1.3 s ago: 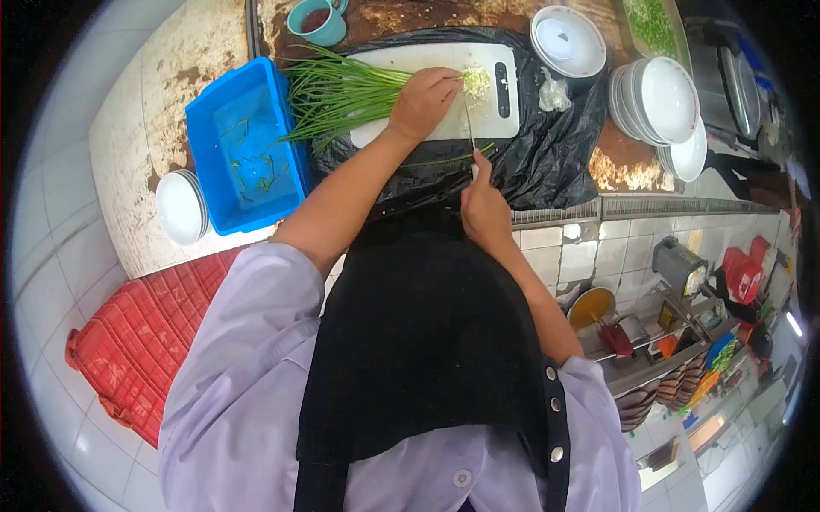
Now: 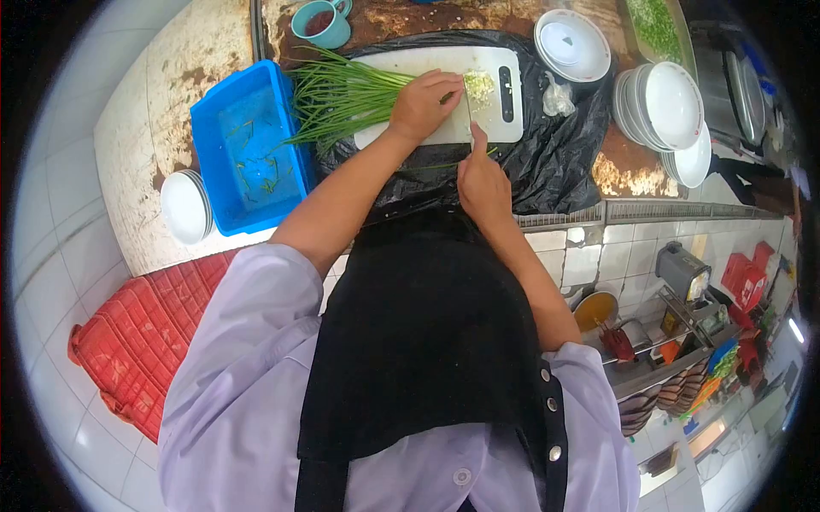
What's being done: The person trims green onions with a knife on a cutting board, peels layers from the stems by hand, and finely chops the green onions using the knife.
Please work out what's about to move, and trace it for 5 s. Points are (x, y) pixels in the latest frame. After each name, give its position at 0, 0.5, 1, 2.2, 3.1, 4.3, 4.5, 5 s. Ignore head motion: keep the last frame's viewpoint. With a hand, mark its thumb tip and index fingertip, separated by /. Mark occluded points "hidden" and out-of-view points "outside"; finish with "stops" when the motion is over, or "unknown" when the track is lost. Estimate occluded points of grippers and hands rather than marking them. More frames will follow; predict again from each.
knife with white handle: (470, 120) (477, 141) (468, 123) (464, 117) (463, 123) (473, 144) (483, 145) (486, 144)
bunch of green onions: (368, 96) (366, 96) (367, 96) (366, 96) (361, 96) (364, 95) (367, 96) (346, 150)
left hand: (461, 91)/(462, 84) (458, 95)/(461, 86) (459, 92)/(461, 85) (455, 94)/(457, 89) (453, 94)/(453, 87) (455, 96)/(453, 86) (455, 82)/(453, 72) (555, 142)/(557, 127)
right hand: (466, 159)/(478, 127) (476, 188)/(489, 154) (464, 163)/(478, 131) (459, 156)/(473, 125) (460, 163)/(473, 132) (477, 192)/(488, 160) (488, 196)/(497, 166) (491, 194)/(500, 164)

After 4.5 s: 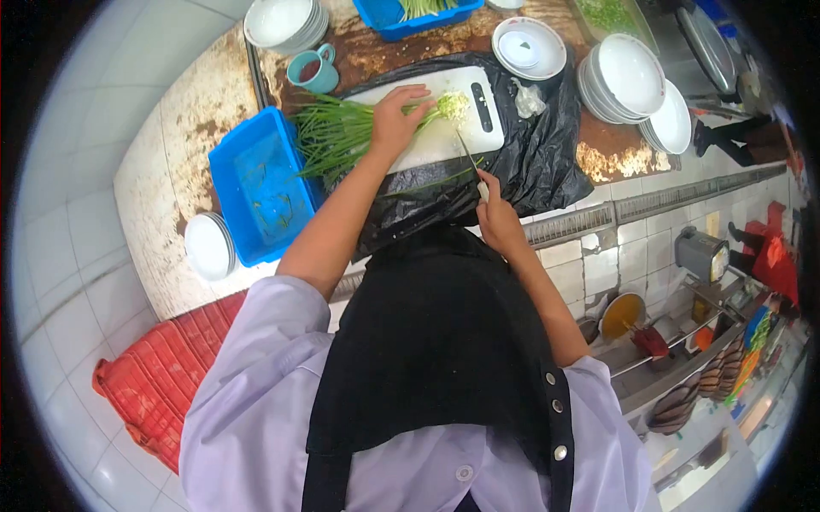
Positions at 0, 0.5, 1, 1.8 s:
knife with white handle: (469, 156) (471, 155) (470, 162) (456, 135)
bunch of green onions: (359, 128) (332, 150) (332, 150) (348, 129)
left hand: (430, 103)/(428, 95) (468, 99)/(467, 88) (321, 104)/(314, 95) (405, 114)/(399, 101)
right hand: (482, 202)/(485, 173) (485, 200)/(487, 170) (485, 200)/(486, 172) (471, 168)/(469, 139)

